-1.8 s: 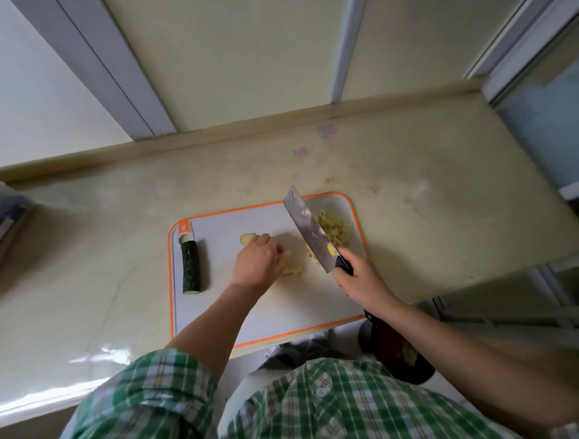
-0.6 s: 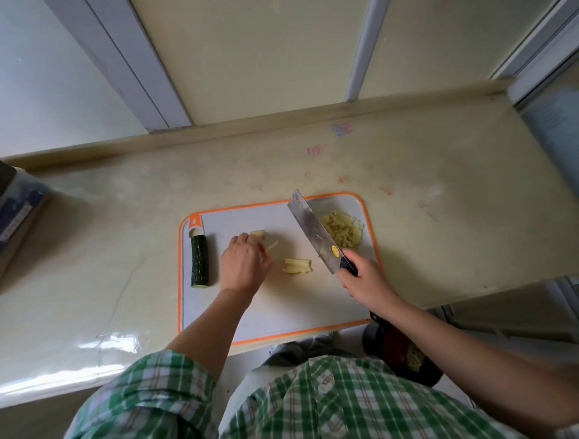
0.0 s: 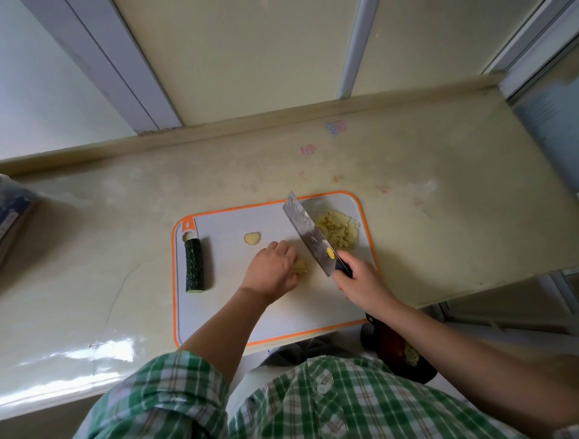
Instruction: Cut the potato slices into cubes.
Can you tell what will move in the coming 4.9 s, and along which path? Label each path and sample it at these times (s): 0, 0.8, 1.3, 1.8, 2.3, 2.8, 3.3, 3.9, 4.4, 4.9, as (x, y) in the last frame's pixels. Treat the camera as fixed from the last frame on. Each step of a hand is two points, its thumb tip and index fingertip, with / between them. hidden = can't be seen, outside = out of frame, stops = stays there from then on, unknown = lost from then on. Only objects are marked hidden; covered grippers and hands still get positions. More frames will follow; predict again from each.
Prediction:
cleaver with black handle: (317, 242) (309, 249) (305, 244) (300, 248) (300, 253) (300, 249) (300, 250) (294, 255) stops
bunch of potato strips: (299, 266) (296, 262) (293, 262) (292, 263) (291, 264) (289, 264) stops
left hand: (294, 271)/(290, 258) (294, 265)/(286, 261) (294, 266)/(288, 258) (293, 266)/(290, 261) (291, 265)/(285, 262) (289, 269)/(282, 263) (290, 267)/(284, 265) (286, 268)/(283, 267) stops
right hand: (336, 272)/(337, 272) (326, 268)/(328, 270) (318, 265)/(319, 262) (315, 271)/(315, 269) (315, 275)/(315, 274) (315, 272)/(316, 273) (312, 273)/(313, 270) (308, 278)/(308, 277) stops

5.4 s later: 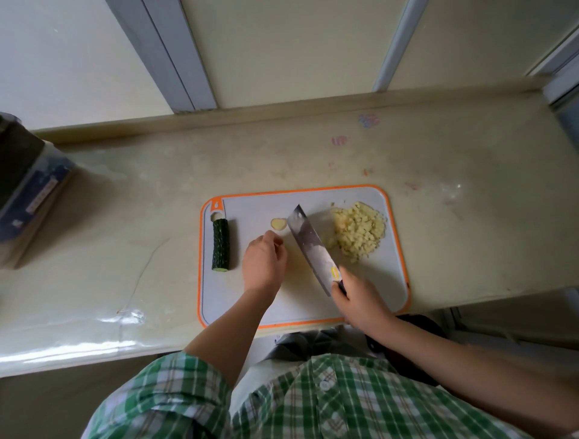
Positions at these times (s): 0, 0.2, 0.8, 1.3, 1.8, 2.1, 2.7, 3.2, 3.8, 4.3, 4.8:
cleaver with black handle: (320, 258) (333, 255) (342, 237) (334, 228) (321, 244) (324, 244) (317, 247) (312, 240) (307, 242) (311, 246) (306, 240)
small round potato slice: (279, 224) (279, 224) (281, 222) (293, 234) (302, 246) stops
left hand: (279, 243)/(278, 242) (280, 242)/(280, 241) (276, 225)/(273, 215) (295, 242)/(300, 238) (301, 250)/(297, 247) (296, 250)/(304, 249) (300, 249)/(299, 247) (295, 249)/(299, 246) stops
right hand: (334, 282)/(341, 287) (345, 278)/(350, 282) (351, 256)/(355, 261) (347, 247)/(348, 248) (336, 263)/(341, 265) (340, 262)/(345, 265) (335, 264)/(338, 266) (329, 257)/(333, 261) (323, 258)/(326, 262) (328, 262)/(329, 265) (322, 255)/(328, 259)

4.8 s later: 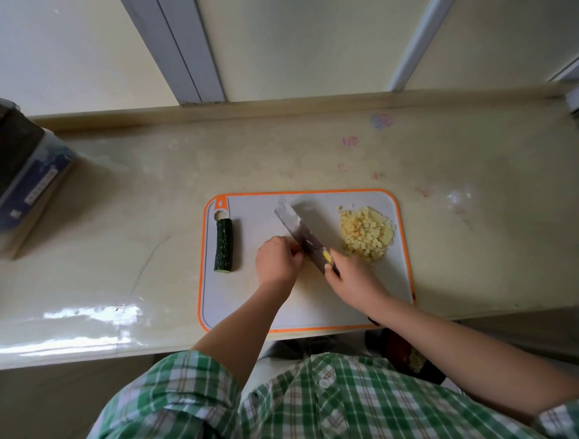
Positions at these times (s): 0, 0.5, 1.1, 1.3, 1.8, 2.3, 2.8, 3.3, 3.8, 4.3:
cleaver with black handle: (312, 245) (339, 234) (320, 250) (320, 251) (315, 246) (307, 245) (311, 252) (312, 244) (351, 247) (310, 254)
left hand: (297, 251)/(301, 250) (308, 249)/(305, 244) (300, 254)/(297, 252) (301, 253)/(299, 252) (300, 256)/(296, 253) (301, 252)/(298, 252) (295, 252)/(296, 253) (284, 249)/(283, 248) (286, 247)/(287, 244) (296, 244)/(309, 256)
right hand: (328, 262)/(334, 267) (354, 256)/(353, 255) (338, 270)/(343, 275) (336, 271)/(340, 277) (330, 266)/(337, 271) (322, 265)/(326, 268) (327, 273)/(332, 277) (326, 264)/(332, 270) (362, 265)/(365, 270) (325, 272)/(320, 252)

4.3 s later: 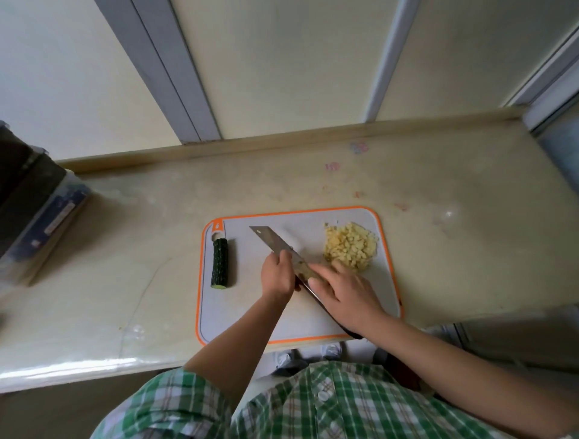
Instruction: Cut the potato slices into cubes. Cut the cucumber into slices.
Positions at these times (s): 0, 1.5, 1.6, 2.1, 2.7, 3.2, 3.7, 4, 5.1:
cleaver with black handle: (297, 264) (357, 222) (357, 225) (312, 256) (316, 260) (318, 247) (340, 250) (321, 258) (317, 248)
dark green cucumber piece: (220, 262) (220, 262) (220, 262) (220, 262) (220, 262) (220, 262) (220, 262) (220, 262) (290, 252)
left hand: (285, 256)/(297, 267) (316, 257)/(320, 253) (318, 258)/(320, 255) (274, 246)/(272, 247) (298, 265)/(294, 263) (303, 264)/(305, 263) (288, 264)/(290, 261) (291, 261)/(294, 258) (293, 253)/(290, 256)
right hand: (310, 278)/(306, 262) (366, 255)/(360, 247) (366, 260)/(361, 255) (326, 278)/(332, 284) (329, 283)/(329, 281) (328, 271)/(330, 271) (350, 272)/(350, 272) (334, 281)/(334, 283) (331, 263)/(335, 270)

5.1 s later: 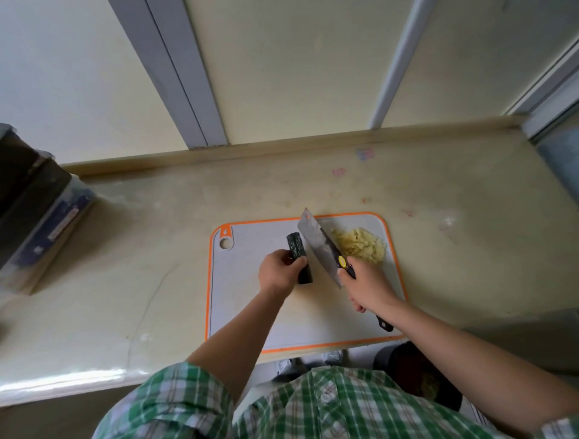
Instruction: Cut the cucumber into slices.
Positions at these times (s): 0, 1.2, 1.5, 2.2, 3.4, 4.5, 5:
cleaver with black handle: (327, 254) (321, 237) (321, 231) (320, 251) (320, 259) (321, 254) (327, 241)
dark green cucumber piece: (299, 258) (297, 251) (301, 248) (277, 260) (281, 278) (281, 273) (301, 253)
left hand: (303, 259)/(299, 262) (290, 243)/(296, 244) (299, 240)/(303, 243) (262, 247)/(268, 250) (313, 257)/(321, 263) (286, 275)/(271, 272) (301, 261)/(297, 244)
right hand: (342, 269)/(346, 277) (339, 252)/(341, 261) (341, 246)/(345, 253) (338, 275)/(329, 263) (335, 260)/(327, 243) (335, 271)/(338, 278) (347, 263)/(349, 267)

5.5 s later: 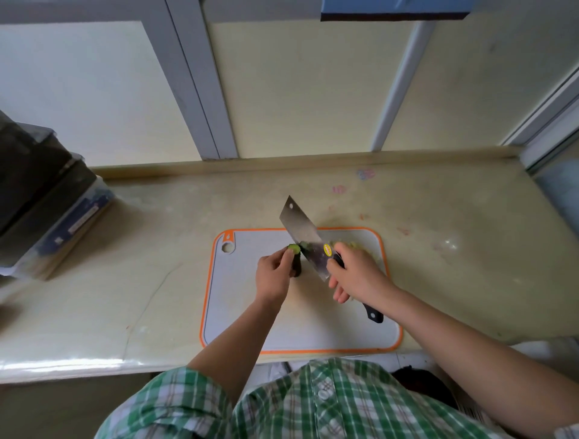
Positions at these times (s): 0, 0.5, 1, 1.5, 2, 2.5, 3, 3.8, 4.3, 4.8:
cleaver with black handle: (312, 244) (315, 245) (315, 248) (313, 247) (307, 252) (305, 261) (306, 267) (305, 273) (305, 272) (315, 273)
left hand: (295, 249)/(302, 261) (298, 250)/(296, 254) (298, 249)/(297, 254) (302, 249)/(302, 254) (301, 251)/(301, 253) (301, 249)/(299, 254) (305, 249)/(302, 237) (303, 250)/(302, 242) (301, 255)/(298, 242) (293, 239)/(291, 227)
right hand: (331, 261)/(334, 265) (336, 258)/(341, 263) (336, 259)/(340, 267) (330, 260)/(333, 261) (322, 265)/(324, 264) (317, 276)/(319, 274) (317, 281)/(318, 276) (315, 288)/(313, 281) (316, 284)/(319, 286) (325, 283)/(334, 288)

